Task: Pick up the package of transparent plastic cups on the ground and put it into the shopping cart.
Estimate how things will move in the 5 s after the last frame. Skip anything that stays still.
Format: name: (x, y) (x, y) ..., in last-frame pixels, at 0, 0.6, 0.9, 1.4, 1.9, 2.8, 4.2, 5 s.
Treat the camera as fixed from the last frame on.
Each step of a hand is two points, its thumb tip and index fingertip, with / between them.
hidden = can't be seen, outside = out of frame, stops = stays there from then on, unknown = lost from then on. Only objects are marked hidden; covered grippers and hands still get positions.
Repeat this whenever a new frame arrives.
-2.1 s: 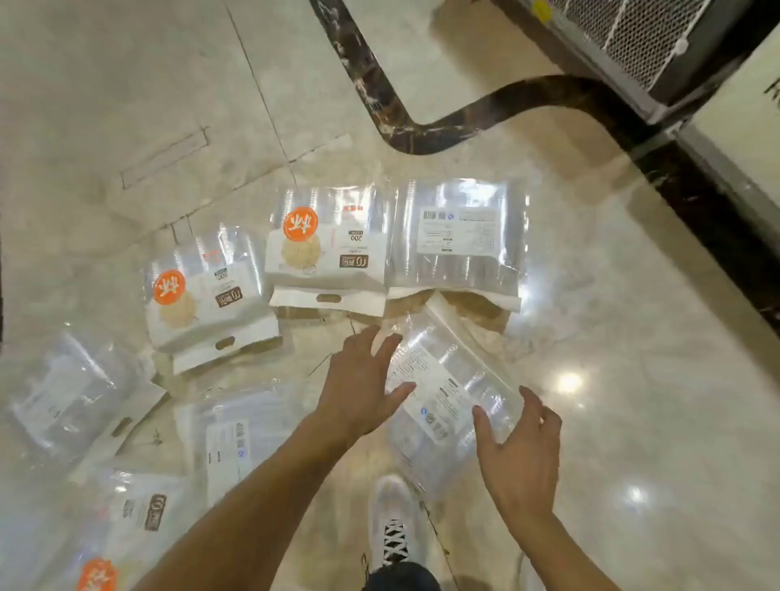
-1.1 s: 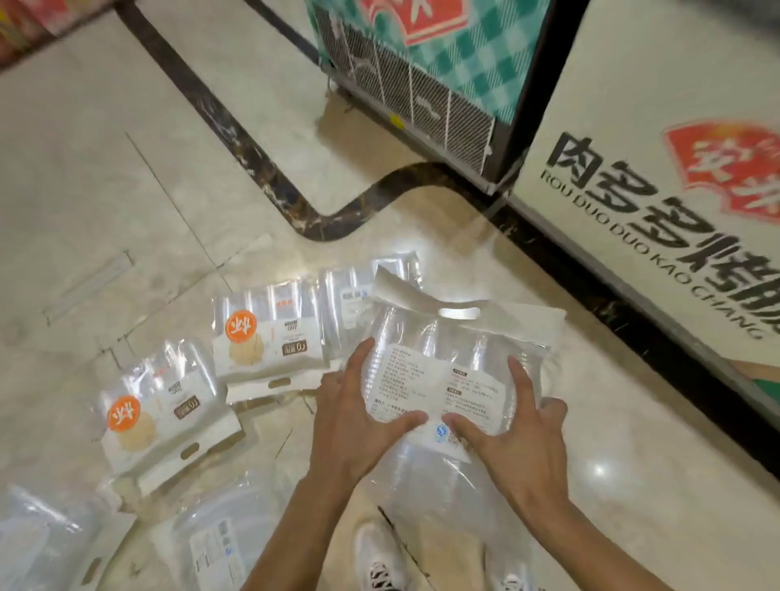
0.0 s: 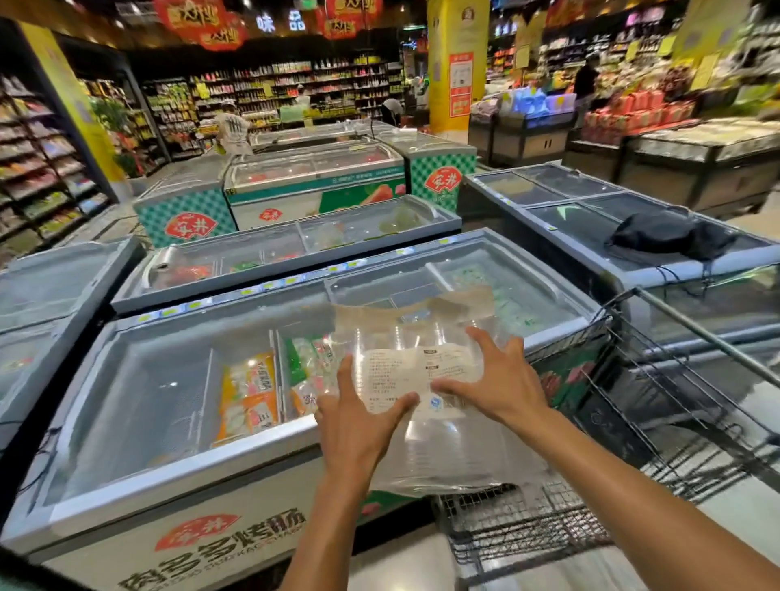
pack of clear plastic cups with white label: (424, 392) (488, 399) (485, 427) (476, 430) (479, 421) hidden hidden hidden
left hand: (421, 392)/(348, 353) (486, 406)/(438, 396) (482, 438)/(439, 429) (475, 441)/(438, 438) (477, 440)/(450, 431) outside outside outside
right hand: (428, 382)/(467, 326) (490, 398)/(507, 373) (486, 435)/(500, 412) (478, 435)/(485, 415) (482, 437)/(490, 420) outside outside outside

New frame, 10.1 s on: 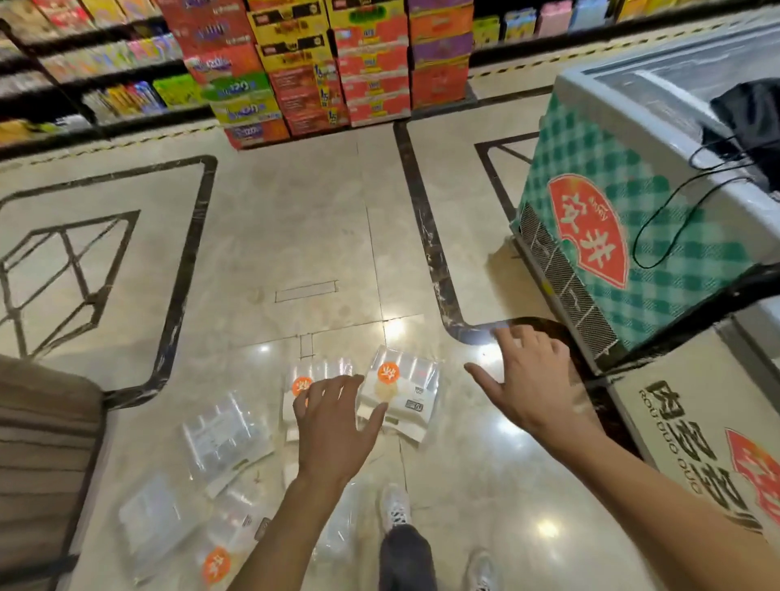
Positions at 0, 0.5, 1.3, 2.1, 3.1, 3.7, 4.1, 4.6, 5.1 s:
pack of clear plastic cups with orange logo: (401, 390) (401, 390) (404, 380) (466, 250) hidden hidden hidden hidden hidden
left hand: (383, 403)/(364, 382) (375, 345)/(366, 336) (397, 382)/(384, 357) (461, 256)/(441, 220) unknown
right hand: (471, 363)/(497, 346) (431, 341)/(443, 329) (405, 382)/(430, 362) (476, 246)/(525, 231) unknown

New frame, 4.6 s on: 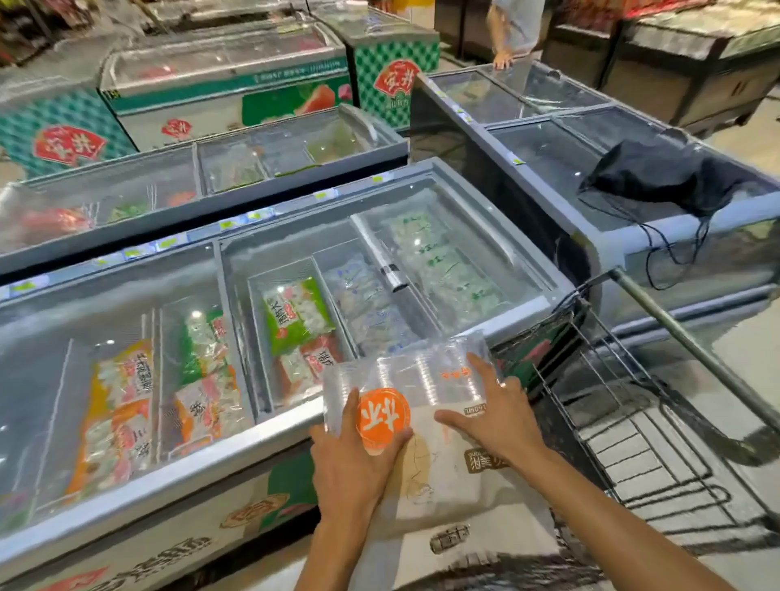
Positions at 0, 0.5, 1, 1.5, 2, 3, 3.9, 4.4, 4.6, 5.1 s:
left hand: (411, 425)/(354, 385) (423, 427)/(372, 404) (413, 428)/(368, 404) (398, 456)/(357, 436) outside unknown
right hand: (433, 413)/(472, 352) (434, 421)/(460, 383) (425, 419)/(450, 374) (417, 440)/(437, 392) outside/(201, 514) unknown

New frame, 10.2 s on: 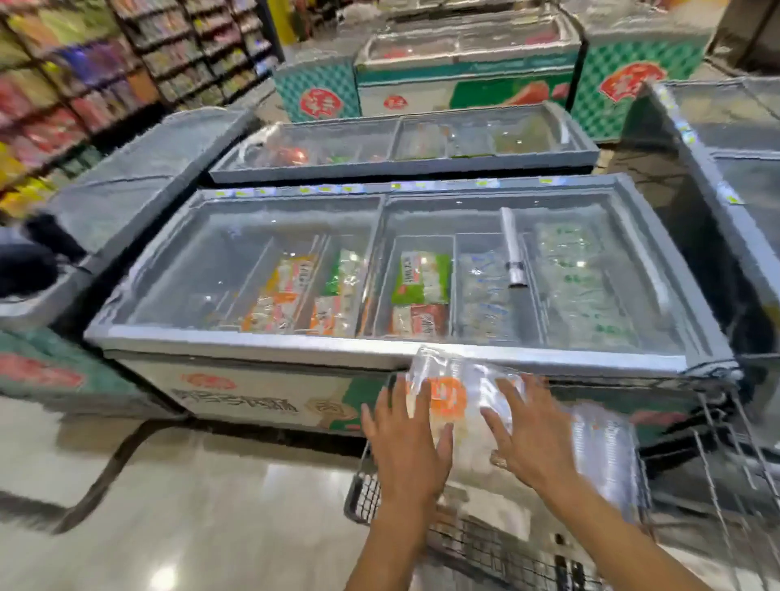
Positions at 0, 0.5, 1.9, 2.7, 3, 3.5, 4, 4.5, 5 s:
pack of clear plastic cups with white label: hidden outside outside outside outside outside outside outside (349, 466)
left hand: (451, 428)/(426, 386) outside outside outside outside outside outside outside (276, 566)/(267, 447)
right hand: (484, 404)/(497, 387) (12, 586)/(67, 525) outside outside outside outside outside outside (308, 556)/(427, 459)

